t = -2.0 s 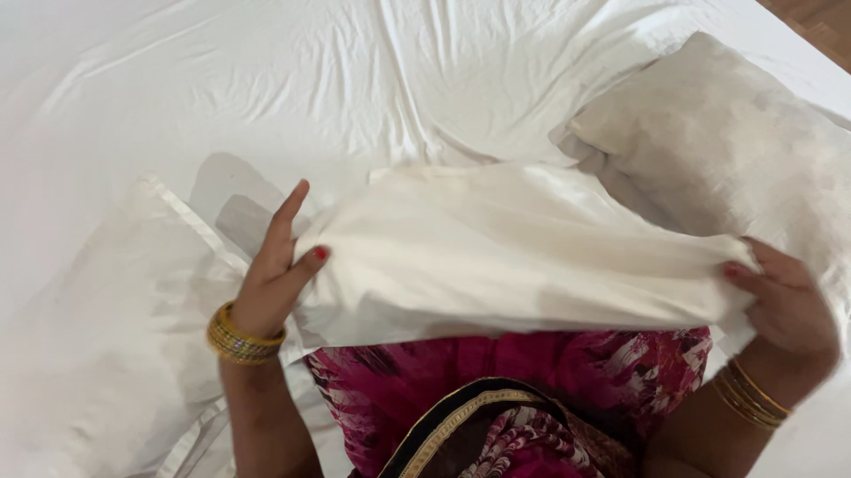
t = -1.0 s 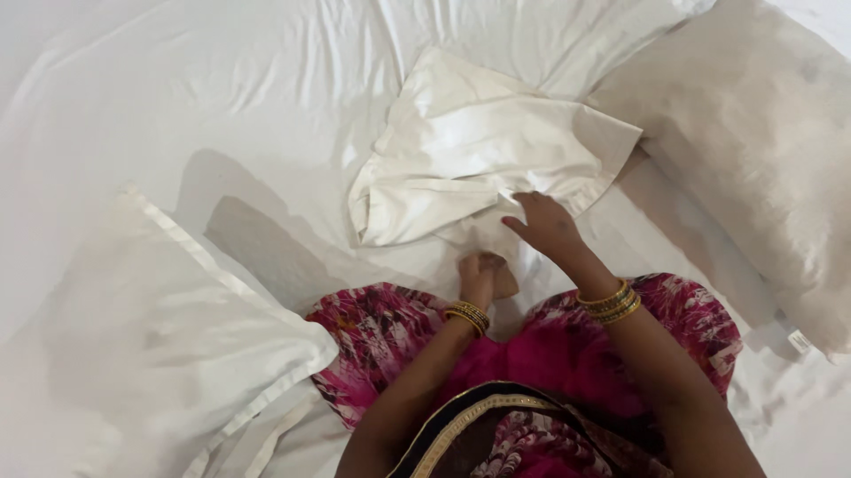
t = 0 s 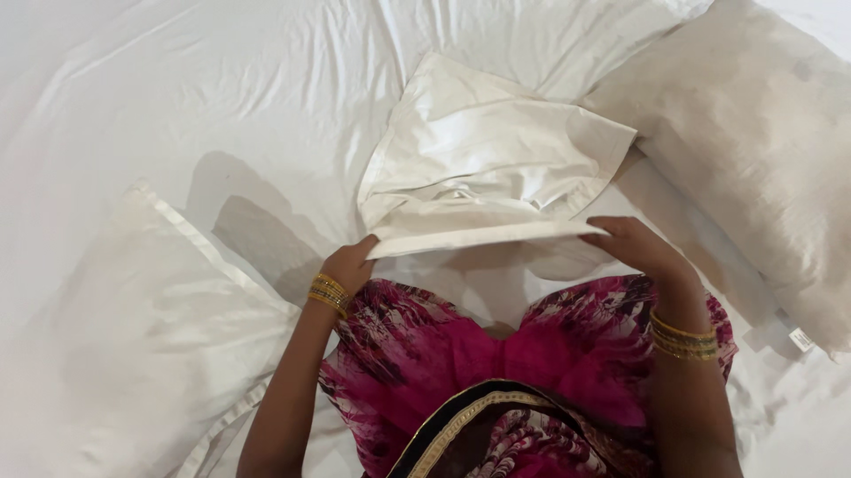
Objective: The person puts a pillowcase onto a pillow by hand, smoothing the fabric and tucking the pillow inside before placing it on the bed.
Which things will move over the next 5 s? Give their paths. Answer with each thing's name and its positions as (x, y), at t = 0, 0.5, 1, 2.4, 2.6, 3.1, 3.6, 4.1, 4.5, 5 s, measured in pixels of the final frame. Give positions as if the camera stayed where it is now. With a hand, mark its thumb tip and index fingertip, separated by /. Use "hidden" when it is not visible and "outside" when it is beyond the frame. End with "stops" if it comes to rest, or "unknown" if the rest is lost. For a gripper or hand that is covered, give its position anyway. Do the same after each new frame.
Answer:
white pillowcase: (489, 159) (491, 168) outside (444, 144) (449, 144) (404, 119) (383, 114) (372, 106) (376, 120) (353, 107)
bare beige pillow: (745, 159) (745, 159) (745, 159) (757, 176) (751, 172) (584, 281) (515, 331) (546, 320) (565, 292) (538, 286)
left hand: (374, 256)/(377, 248) (372, 167)/(384, 164) (293, 53)/(293, 11) (445, 221)/(437, 196) (430, 228)/(425, 205) (398, 202)/(402, 180) (389, 191)/(375, 151) (366, 191)/(352, 154) (368, 200)/(354, 160) (350, 190)/(355, 185)
right hand: (580, 239)/(583, 233) (581, 198)/(581, 198) outside (697, 178)/(709, 152) (736, 160)/(739, 154) (512, 339)/(468, 295) (400, 253)/(415, 241) (443, 173)/(446, 166) (529, 130)/(527, 126) (385, 206)/(394, 178)

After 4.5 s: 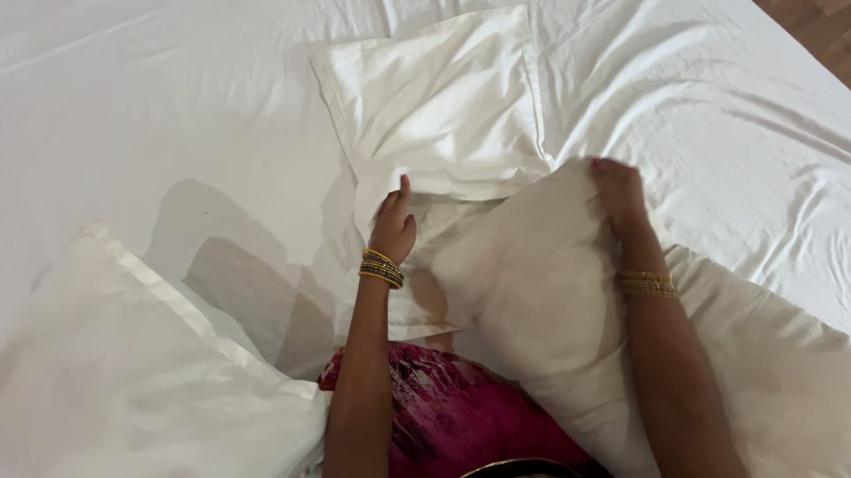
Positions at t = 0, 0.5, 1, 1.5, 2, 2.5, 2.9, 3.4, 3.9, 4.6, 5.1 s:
white pillowcase: (432, 133) (429, 119) (431, 115) (455, 119) (453, 112) (450, 90) (443, 100) (441, 96) (474, 100) (470, 112) (482, 112)
bare beige pillow: (638, 339) (619, 333) (612, 315) (627, 318) (636, 311) (631, 302) (624, 299) (619, 291) (587, 291) (562, 302) (567, 300)
left hand: (410, 218)/(402, 173) (411, 212)/(417, 207) (415, 207)/(412, 168) (425, 219)/(416, 195) (414, 193)/(399, 177) (457, 214)/(438, 159) (455, 215)/(435, 160) (439, 197)/(438, 196) (460, 204)/(467, 196) (463, 206)/(460, 199) (473, 215)/(472, 181)
right hand: (592, 165)/(586, 160) (438, 230)/(443, 198) (508, 162)/(508, 151) (548, 155)/(557, 152) (453, 264)/(448, 223) (457, 182)/(466, 157) (449, 197)/(462, 156) (447, 248)/(452, 201) (461, 193)/(460, 181) (625, 164)/(624, 165) (572, 186)/(612, 171)

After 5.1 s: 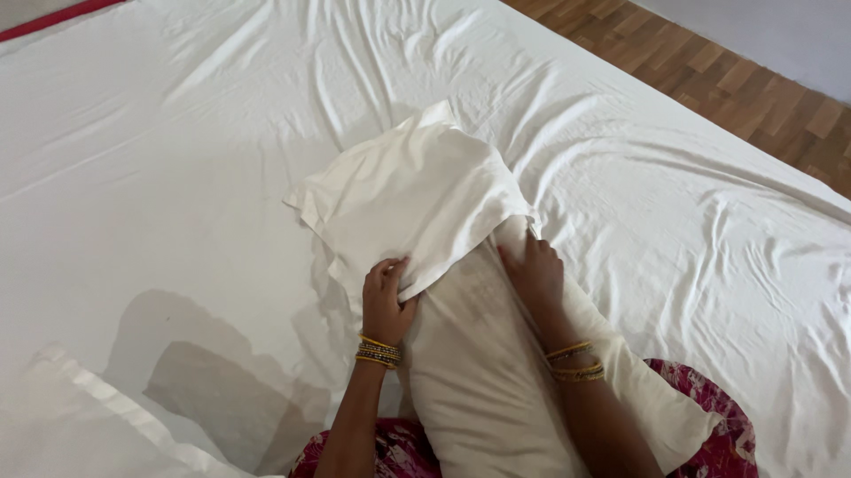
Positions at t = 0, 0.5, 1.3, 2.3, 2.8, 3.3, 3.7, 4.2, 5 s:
white pillowcase: (406, 199) (395, 214) (427, 274) (429, 289) (420, 240) (460, 238) (491, 238) (471, 264) (506, 294)
bare beige pillow: (512, 358) (510, 361) (534, 377) (519, 385) (487, 370) (500, 369) (537, 400) (505, 404) (537, 432)
left hand: (416, 292)/(408, 261) (376, 283)/(370, 248) (519, 374)/(534, 351) (507, 370)/(518, 354) (343, 315)/(326, 296) (410, 340)/(404, 308) (512, 342)/(506, 331) (457, 356)/(396, 307) (489, 349)/(449, 308)
right hand: (499, 248)/(531, 229) (415, 311)/(428, 269) (465, 360)/(461, 334) (468, 315)/(460, 297) (487, 295)/(492, 276) (547, 258)/(546, 244) (545, 306)/(548, 274) (498, 351)/(497, 350) (543, 380)/(536, 375)

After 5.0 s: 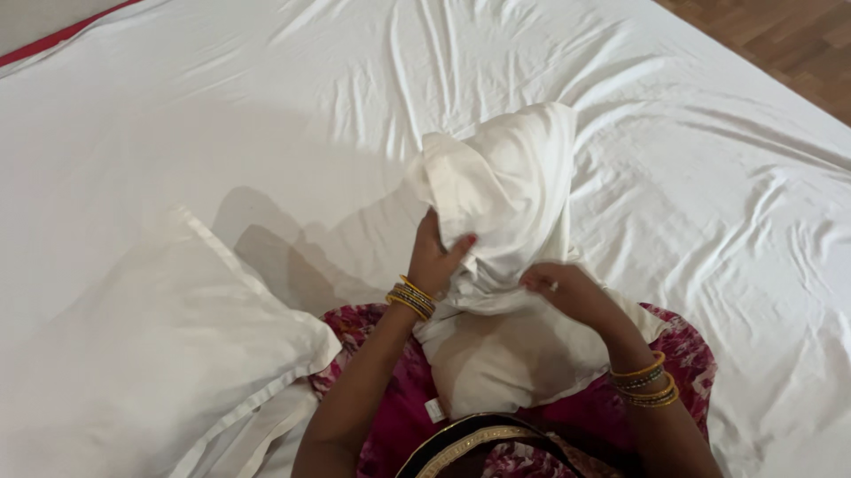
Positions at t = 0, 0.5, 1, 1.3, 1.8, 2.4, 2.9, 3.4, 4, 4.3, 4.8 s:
white pillowcase: (503, 199) (556, 214) (516, 199) (494, 189) (499, 172) (490, 174) (496, 168) (487, 170) (494, 177) (485, 178) (494, 223)
bare beige pillow: (512, 319) (520, 326) (521, 317) (509, 306) (502, 297) (502, 300) (504, 293) (497, 295) (509, 297) (501, 300) (516, 330)
left hand: (475, 236)/(452, 205) (531, 265)/(531, 230) (458, 272)/(462, 268) (452, 230)/(448, 212) (469, 238)/(475, 231) (483, 257)/(479, 238) (493, 230)/(487, 214) (475, 243)/(470, 230) (470, 227)/(452, 196) (486, 219)/(449, 189) (459, 230)/(451, 217)
right hand: (529, 281)/(525, 279) (618, 176)/(624, 159) (591, 179)/(590, 174) (545, 201)/(552, 183) (499, 230)/(504, 228) (502, 258)/(499, 253) (516, 213)/(520, 200) (501, 233)/(499, 228) (515, 193)/(517, 187) (505, 207)/(509, 207) (620, 191)/(606, 188)

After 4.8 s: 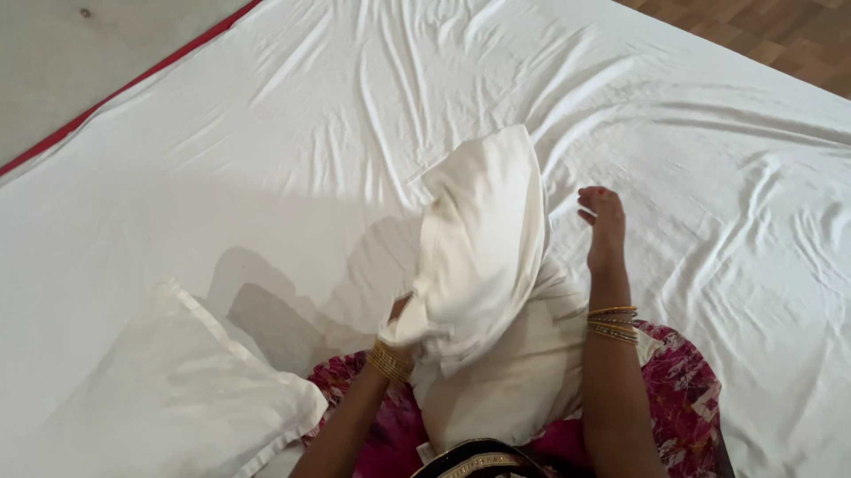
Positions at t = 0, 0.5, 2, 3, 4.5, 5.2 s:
white pillowcase: (476, 246) (436, 257) (438, 200) (468, 200) (463, 191) (463, 194)
bare beige pillow: (512, 352) (496, 361) (506, 317) stops
left hand: (440, 259)/(434, 245) (355, 321)/(354, 294) (415, 212)/(415, 206) (465, 220)/(463, 216) (464, 235)/(445, 218) (480, 222)/(477, 213)
right hand: (599, 195)/(586, 193) (511, 216)/(513, 200) (507, 275)/(519, 227) (497, 268)/(516, 246) (501, 251)/(514, 245) (491, 248)/(504, 226)

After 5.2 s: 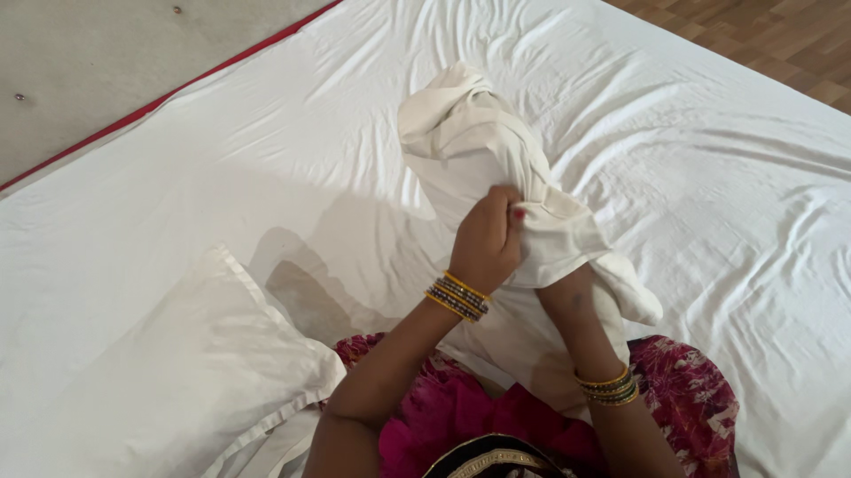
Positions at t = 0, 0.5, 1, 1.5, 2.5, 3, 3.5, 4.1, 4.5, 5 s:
white pillowcase: (505, 186) (497, 187) (510, 182) (513, 194) (548, 182) (570, 168) (558, 160) (555, 168) (563, 156) (622, 136)
bare beige pillow: (532, 312) (516, 308) (520, 330) (527, 336) (531, 320) (536, 309) (540, 260) (528, 259) (541, 233) (554, 161)
left hand: (522, 209)/(520, 201) (581, 295)/(571, 290) (512, 243)/(500, 219) (564, 267)/(584, 253) (486, 245)/(485, 233) (486, 246)/(480, 229) (500, 250)/(492, 226) (577, 288)/(559, 233) (541, 197)/(544, 194) (523, 228)/(524, 192)
right hand: (525, 244)/(540, 223) (550, 263)/(533, 237) (556, 249)/(542, 229) (542, 237)/(534, 222) (615, 241)/(604, 225) (642, 223)/(629, 211) (571, 235)/(605, 213) (590, 232)/(586, 222) (626, 231)/(633, 223) (543, 218)/(540, 205)

